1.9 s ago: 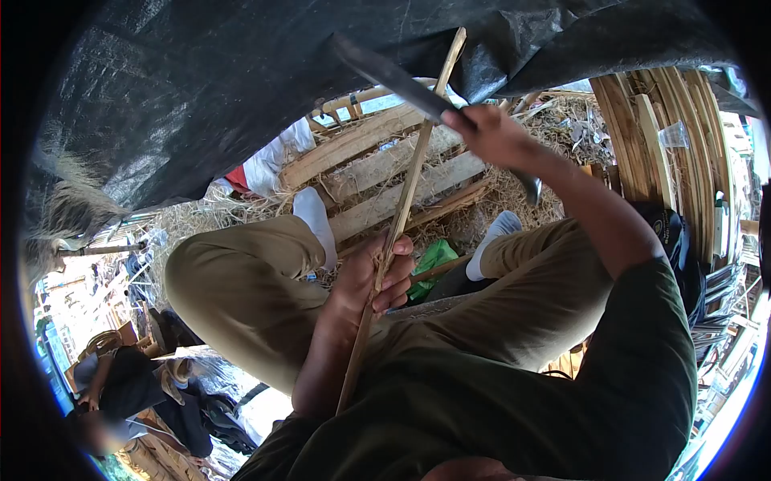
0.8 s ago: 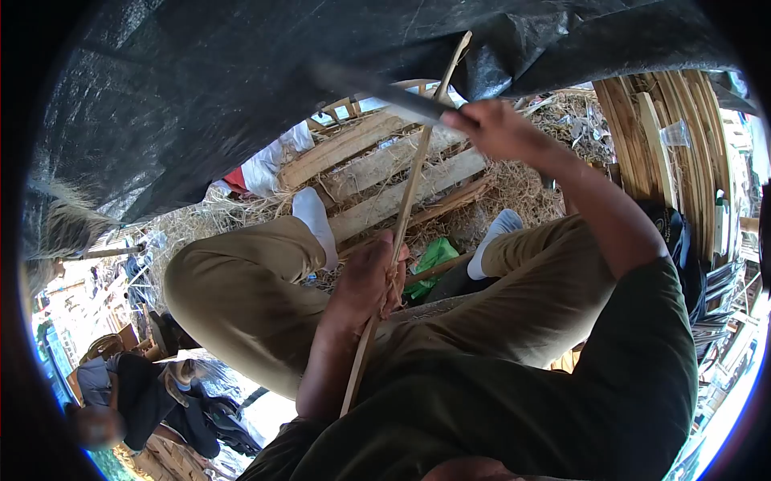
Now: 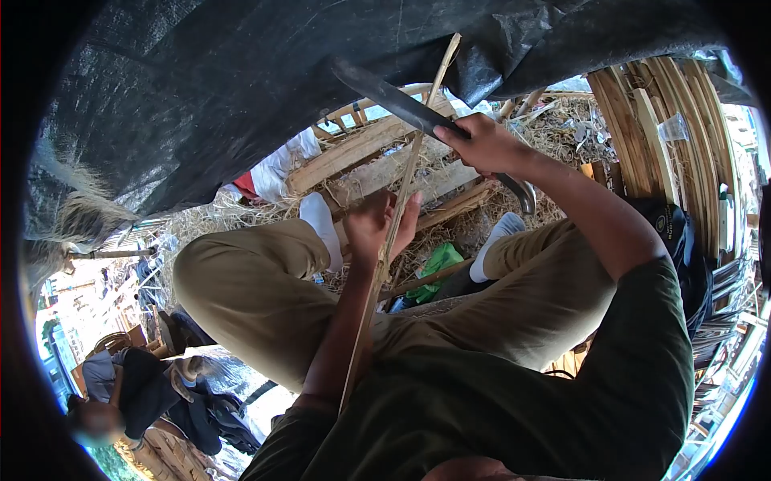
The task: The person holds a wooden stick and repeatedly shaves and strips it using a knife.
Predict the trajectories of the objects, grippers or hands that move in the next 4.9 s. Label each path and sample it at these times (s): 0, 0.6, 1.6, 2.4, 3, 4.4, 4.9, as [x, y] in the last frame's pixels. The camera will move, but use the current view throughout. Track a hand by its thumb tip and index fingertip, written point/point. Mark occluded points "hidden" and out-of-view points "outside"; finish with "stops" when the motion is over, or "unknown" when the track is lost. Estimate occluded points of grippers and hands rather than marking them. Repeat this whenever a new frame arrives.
long wooden stick: [396, 220] [396, 223] [398, 218] [394, 216] [396, 212] [403, 205] [404, 208]
large machete-style knife: [426, 119] [404, 142] [395, 150] [424, 105] [427, 95] [400, 126] [430, 109]
left hand: [407, 196]/[398, 203] [411, 199]/[404, 204] [410, 198]/[401, 202] [406, 196]/[406, 216] [403, 206]/[410, 228] [407, 216]/[410, 240] [408, 217]/[408, 239]
right hand: [437, 132]/[460, 151] [422, 147]/[441, 152] [419, 159]/[431, 161] [437, 115]/[450, 126] [440, 105]/[454, 122] [428, 139]/[452, 158] [447, 124]/[464, 140]

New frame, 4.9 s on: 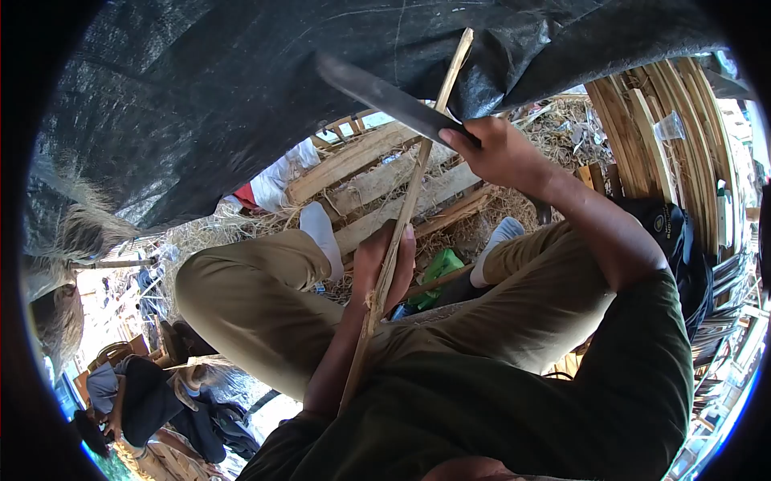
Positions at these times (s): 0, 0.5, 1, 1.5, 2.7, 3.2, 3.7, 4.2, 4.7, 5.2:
long wooden stick: [404, 219] [406, 224] [404, 222] [405, 213] [402, 211] [408, 207] [405, 214] [413, 218] [406, 223] [411, 234]
large machete-style knife: [426, 120] [404, 155] [434, 108] [398, 153] [434, 103] [395, 163] [424, 119] [397, 165] [396, 217] [472, 146]
left hand: [407, 228]/[408, 249] [407, 242]/[402, 243] [407, 239]/[399, 244] [403, 234]/[401, 244] [405, 235]/[401, 245] [406, 239]/[403, 242] [406, 240]/[399, 246] [410, 238]/[406, 244] [408, 239]/[402, 225] [419, 235]/[412, 240]
right hand: [444, 135]/[461, 150] [437, 167]/[455, 168] [459, 138]/[463, 127] [433, 167]/[452, 169] [456, 119]/[473, 134] [434, 180]/[448, 179] [449, 134]/[469, 149] [422, 202]/[448, 206] [434, 240]/[475, 278] [486, 189]/[516, 192]

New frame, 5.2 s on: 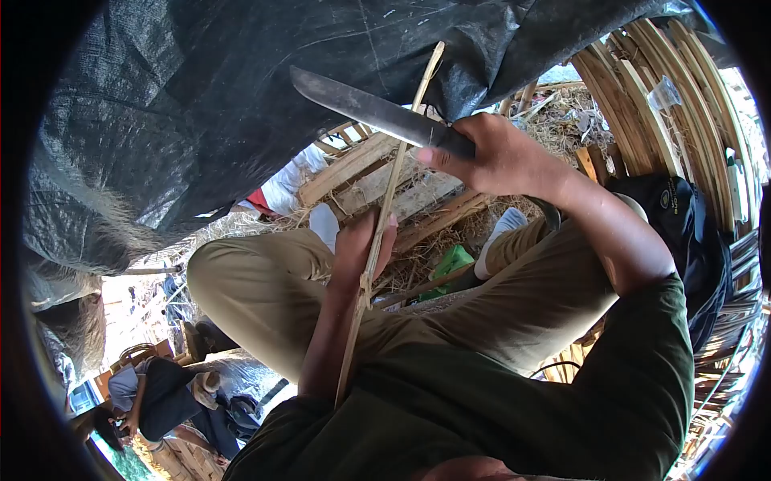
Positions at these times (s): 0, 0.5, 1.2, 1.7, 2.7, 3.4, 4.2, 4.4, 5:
long wooden stick: [383, 219] [378, 231] [338, 247] [340, 228] [343, 222] [359, 246] [362, 281] [361, 268] [354, 225]
large machete-style knife: [410, 126] [427, 122] [502, 149] [456, 175] [460, 165] [531, 151] [563, 92] [544, 85] [437, 70]
left hand: [389, 219]/[385, 225] [394, 227]/[391, 233] [314, 233]/[340, 252] [317, 227]/[343, 251] [320, 224]/[344, 250] [345, 249]/[384, 239] [339, 319]/[377, 321] [344, 279]/[379, 281] [355, 180]/[387, 186]
right hand: [424, 163]/[467, 165] [445, 140]/[468, 145] [526, 151]/[541, 157] [466, 179]/[476, 172] [468, 166]/[476, 162] [545, 139]/[568, 154] [610, 109]/[619, 131] [587, 98]/[597, 119] [473, 105]/[476, 102]

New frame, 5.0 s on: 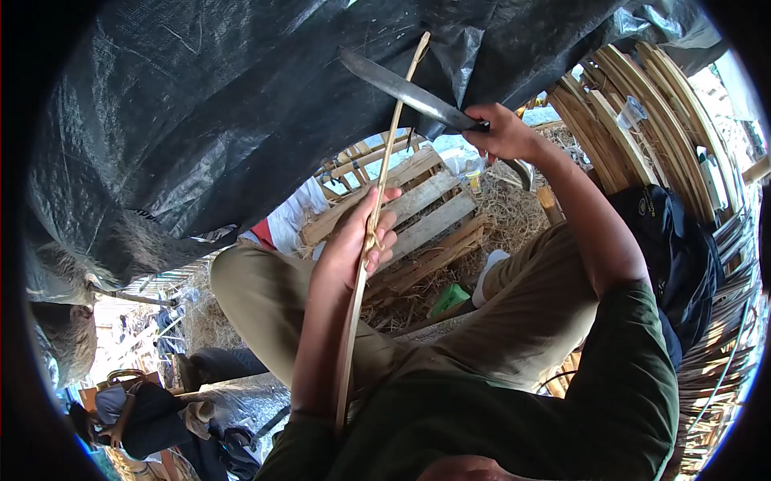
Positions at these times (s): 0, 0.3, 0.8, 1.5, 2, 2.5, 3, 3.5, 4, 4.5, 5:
long wooden stick: [371, 228] [376, 209] [379, 186] [389, 202] [383, 203] [386, 206] [379, 204] [380, 210] [380, 211] [382, 216] [385, 216]
large machete-style knife: [436, 108] [431, 104] [406, 93] [377, 146] [397, 119] [372, 166] [390, 130] [380, 152] [383, 152] [388, 146] [367, 181]
left hand: [374, 189]/[399, 198] [369, 196]/[401, 196] [373, 192]/[383, 219] [373, 211]/[390, 230] [370, 210]/[388, 229] [371, 210]/[389, 229] [365, 204]/[386, 224] [367, 215]/[380, 240] stops
right hand: [464, 135]/[467, 133] [463, 119]/[473, 120] [437, 102]/[454, 98] [405, 149]/[421, 147] [419, 126]/[436, 133] [399, 167]/[416, 176] [409, 147]/[425, 159] [403, 160]/[424, 167] [406, 163]/[429, 173] [404, 150]/[424, 163] [392, 185]/[411, 196]

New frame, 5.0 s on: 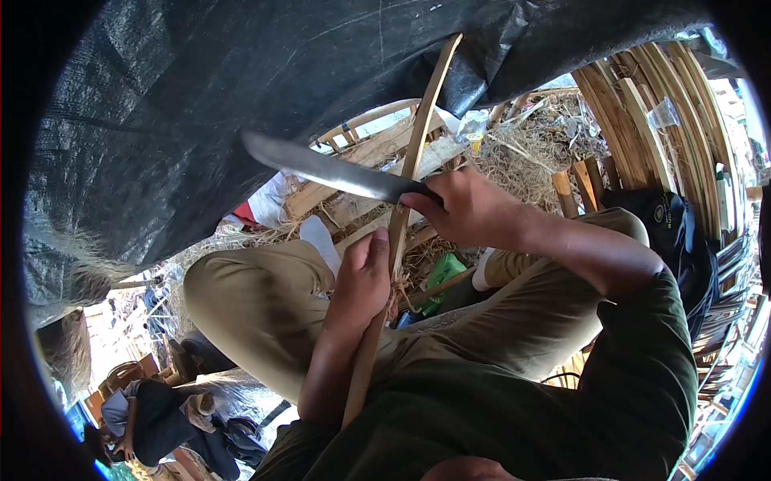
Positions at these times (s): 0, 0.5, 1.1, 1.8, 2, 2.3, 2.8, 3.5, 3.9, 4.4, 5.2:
long wooden stick: [398, 228] [402, 231] [402, 239] [400, 241] [400, 243] [398, 252] [400, 244] [399, 247] [392, 237] [390, 228] [392, 237]
large machete-style knife: [376, 184] [382, 184] [396, 198] [430, 175] [403, 196] [380, 231] [370, 275] [420, 121] [407, 126] [388, 156] [392, 154]
left hand: [382, 229]/[390, 258] [384, 227]/[399, 249] [391, 226]/[408, 246] [390, 228]/[410, 243] [391, 229]/[410, 245] [397, 239]/[407, 257] [389, 226]/[410, 246] [401, 244]/[410, 251] [393, 249]/[400, 251] [381, 237]/[398, 254] [377, 233]/[401, 256]
right hand: [412, 196]/[431, 203] [411, 217]/[441, 221] [454, 234]/[486, 243] [477, 189]/[498, 190] [439, 200]/[467, 206] [418, 286]/[422, 266] [409, 274]/[456, 307] [457, 136]/[468, 134] [436, 138]/[453, 153] [420, 169]/[440, 176] [429, 166]/[446, 177]

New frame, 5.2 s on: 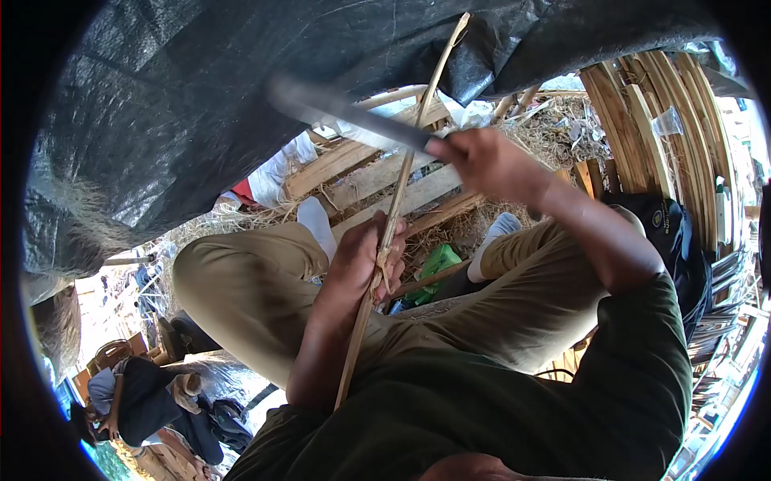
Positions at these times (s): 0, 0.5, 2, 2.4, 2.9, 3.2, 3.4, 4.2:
long wooden stick: [394, 214] [399, 210] [394, 205] [396, 208] [400, 202] stops
large machete-style knife: [400, 132] [386, 155] [375, 162] [385, 153] [384, 162] [385, 159] [381, 161] [376, 189]
left hand: [379, 209]/[402, 234] [393, 229]/[403, 234] [381, 214]/[398, 232] [385, 217]/[403, 233] [383, 214]/[404, 236] stops
right hand: [436, 146]/[452, 159] [424, 175]/[442, 187] [409, 173]/[434, 197] [424, 165]/[438, 168] [424, 176]/[446, 194] [426, 172]/[448, 193] [427, 172]/[447, 191] [421, 196]/[438, 210]

